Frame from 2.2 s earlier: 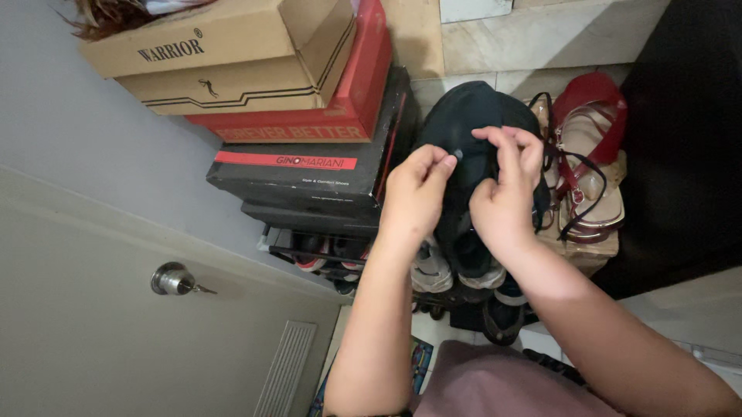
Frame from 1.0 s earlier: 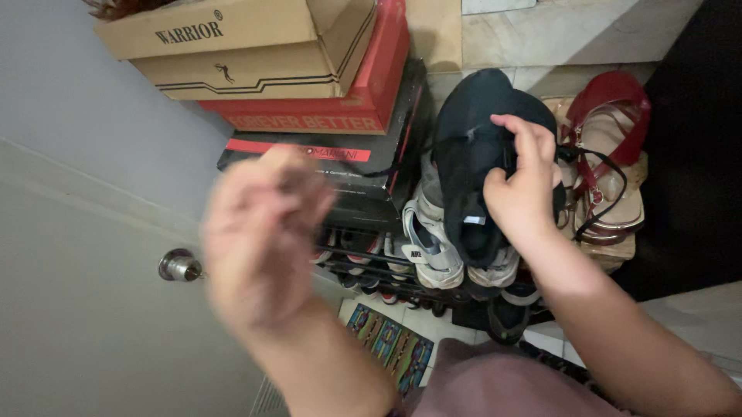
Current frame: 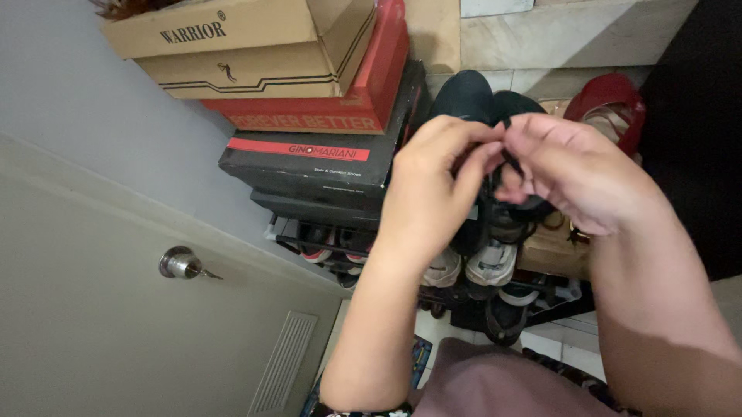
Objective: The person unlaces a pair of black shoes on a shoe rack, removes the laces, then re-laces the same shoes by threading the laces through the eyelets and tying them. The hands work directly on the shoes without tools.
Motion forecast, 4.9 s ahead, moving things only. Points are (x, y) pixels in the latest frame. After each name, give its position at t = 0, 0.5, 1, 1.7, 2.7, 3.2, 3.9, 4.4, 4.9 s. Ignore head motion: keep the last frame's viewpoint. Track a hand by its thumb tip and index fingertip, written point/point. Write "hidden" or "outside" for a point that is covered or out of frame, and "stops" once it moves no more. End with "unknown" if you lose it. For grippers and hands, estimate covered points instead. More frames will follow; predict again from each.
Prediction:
black sneaker with white insole label: (466, 162) (466, 162) (466, 162) (454, 174) (456, 185) (457, 166) stops
black shoelace: (506, 141) (496, 156) (513, 83) (480, 85) (497, 52) (521, 76) (553, 25) (562, 43) (545, 188)
left hand: (488, 143)/(485, 130) (479, 162)/(474, 149) (355, 109)/(373, 128) (471, 61)/(482, 80) (483, 13)/(503, 11) (492, 4)/(507, 16) (407, 9)/(427, 35) (448, 57)/(461, 62) (529, 252)/(526, 251)
right hand: (519, 132)/(493, 143) (518, 162)/(496, 156) (674, 57)/(671, 50) (441, 162)/(465, 130) (449, 152)/(480, 113) (525, 109)/(497, 122) (666, 44)/(645, 77) (637, 64)/(599, 71) (567, 132)/(552, 122)

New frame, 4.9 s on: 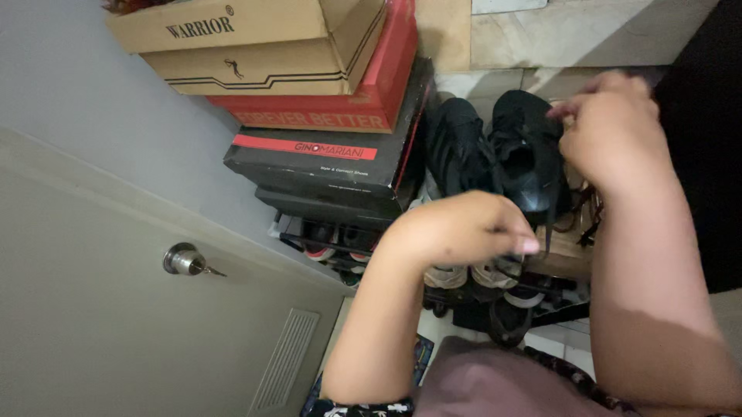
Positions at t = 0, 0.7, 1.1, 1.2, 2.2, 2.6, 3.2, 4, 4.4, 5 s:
black sneaker with white insole label: (461, 162) (466, 174) (466, 180) (466, 180) (467, 176) stops
black shoelace: (551, 185) (490, 118) (527, 89) (541, 83) (500, 110) (478, 138) (445, 140) (453, 145) (451, 144) (445, 146)
left hand: (535, 250)/(531, 248) (464, 150)/(437, 147) (504, 130)/(497, 102) (508, 130)/(504, 113) (455, 153)/(438, 153) (449, 153)/(437, 157) (445, 161)/(439, 152) (432, 157)/(433, 146) stops
right hand: (573, 129)/(558, 119) (495, 115)/(484, 112) (569, 25)/(538, 61) (589, 5)/(546, 46) (517, 111)/(502, 112) (481, 124)/(480, 130) (451, 135)/(449, 133) (459, 147)/(465, 144) (456, 146)/(461, 145) (453, 147)/(454, 145)

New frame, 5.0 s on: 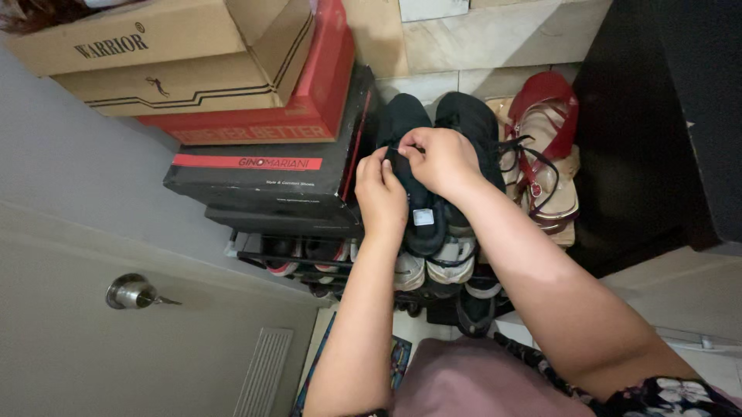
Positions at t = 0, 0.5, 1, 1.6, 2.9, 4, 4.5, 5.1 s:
black shoelace: (397, 149) (398, 153) (392, 152) (335, 140) (381, 146) (365, 169) (308, 194) (386, 164)
left hand: (386, 162)/(388, 150) (386, 154)/(392, 147) (382, 144)/(381, 146) (240, 126)/(245, 128) (361, 150)/(368, 152) (345, 158)/(351, 171) (220, 217)/(228, 223) (386, 185)/(376, 188)
right hand: (404, 151)/(405, 148) (404, 150)/(404, 148) (400, 164)/(394, 142) (400, 163)/(395, 140) (403, 167)/(402, 140) (422, 150)/(434, 101) (434, 146)/(435, 117) (428, 149)/(429, 132)

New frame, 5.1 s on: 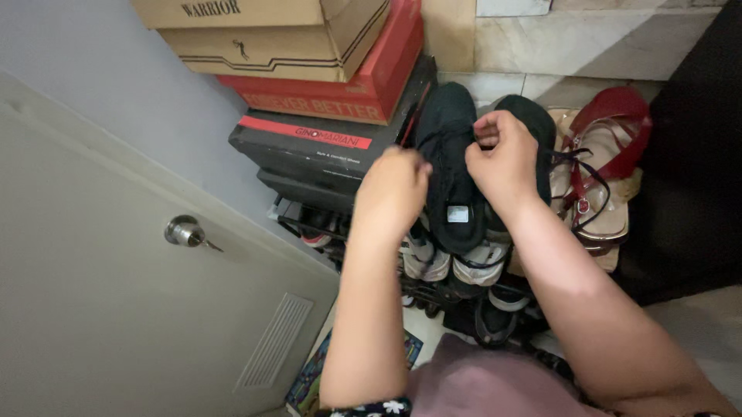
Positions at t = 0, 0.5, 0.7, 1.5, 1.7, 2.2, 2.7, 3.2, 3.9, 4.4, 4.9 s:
black shoelace: (431, 151) (436, 138) (433, 141) (419, 129) (411, 122) (426, 129) (442, 137) (419, 102) (455, 144) (454, 152) (447, 154)
left hand: (426, 171)/(417, 172) (429, 141)/(425, 134) (423, 144)/(419, 144) (404, 129)/(400, 160) (384, 110)/(400, 149) (417, 132)/(419, 111) (439, 141)/(446, 127) (334, 94)/(338, 90) (449, 150)/(447, 145) (441, 161)/(448, 160) (442, 149)/(438, 157)
right hand: (475, 145)/(480, 129) (482, 158)/(488, 148) (485, 156)/(488, 145) (486, 149)/(489, 137) (482, 151)/(486, 138) (469, 162)/(465, 136) (440, 154)/(440, 123) (517, 104)/(501, 95) (457, 158)/(444, 83) (472, 140)/(455, 103) (463, 144)/(457, 115)

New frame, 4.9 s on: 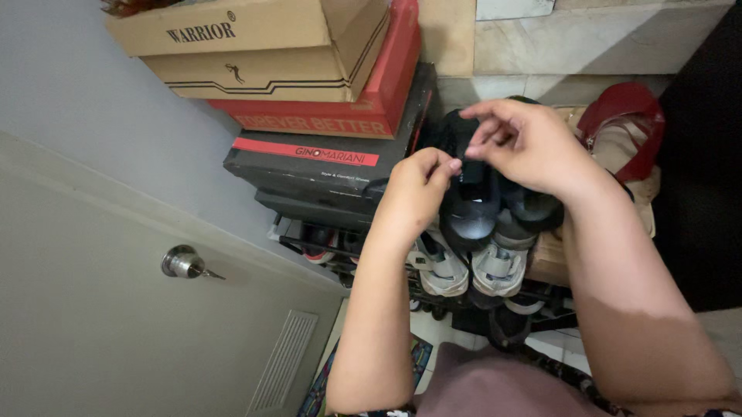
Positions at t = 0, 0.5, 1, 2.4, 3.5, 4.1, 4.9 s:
black shoelace: (461, 163) (464, 122) (479, 142) (480, 145) (486, 140) (517, 125) (544, 105)
left hand: (456, 159)/(452, 167) (459, 128)/(460, 133) (468, 149)/(464, 144) (469, 145)/(467, 148) (470, 179)/(451, 150) (446, 175)/(441, 172) (440, 175)/(433, 169)
right hand: (478, 152)/(468, 122) (485, 144)/(495, 144) (489, 151)/(490, 140) (492, 158)/(494, 149) (503, 128)/(504, 127) (563, 82)/(572, 68) (594, 88)/(601, 88)

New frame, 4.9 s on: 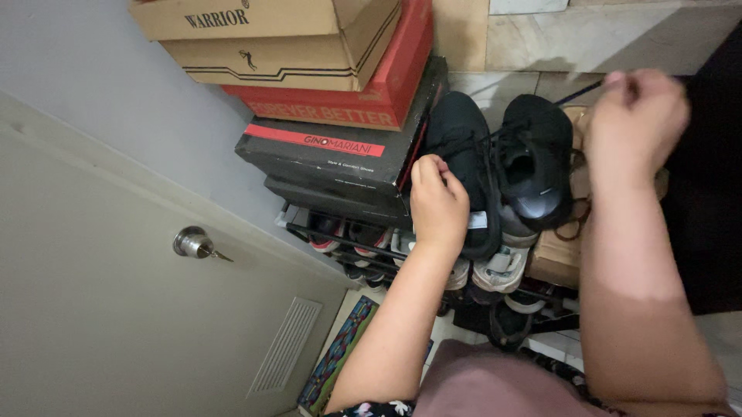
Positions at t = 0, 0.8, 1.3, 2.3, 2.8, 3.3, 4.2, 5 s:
black shoelace: (556, 103) (521, 130) (522, 132) (475, 125) (451, 157) (451, 160) (451, 163) (416, 142)
left hand: (447, 170)/(440, 165) (447, 166)/(438, 161) (447, 165)/(440, 161) (441, 164)/(436, 162) (432, 167)/(433, 161) (435, 167)/(436, 162) (438, 163)/(443, 158) (376, 133)/(378, 129)
right hand: (610, 86)/(617, 87) (543, 116)/(557, 115) (553, 119)/(569, 109) (491, 126)/(482, 120) (461, 161)/(459, 155) (459, 159)/(462, 156) (458, 158)/(461, 155) (459, 179)/(451, 146)

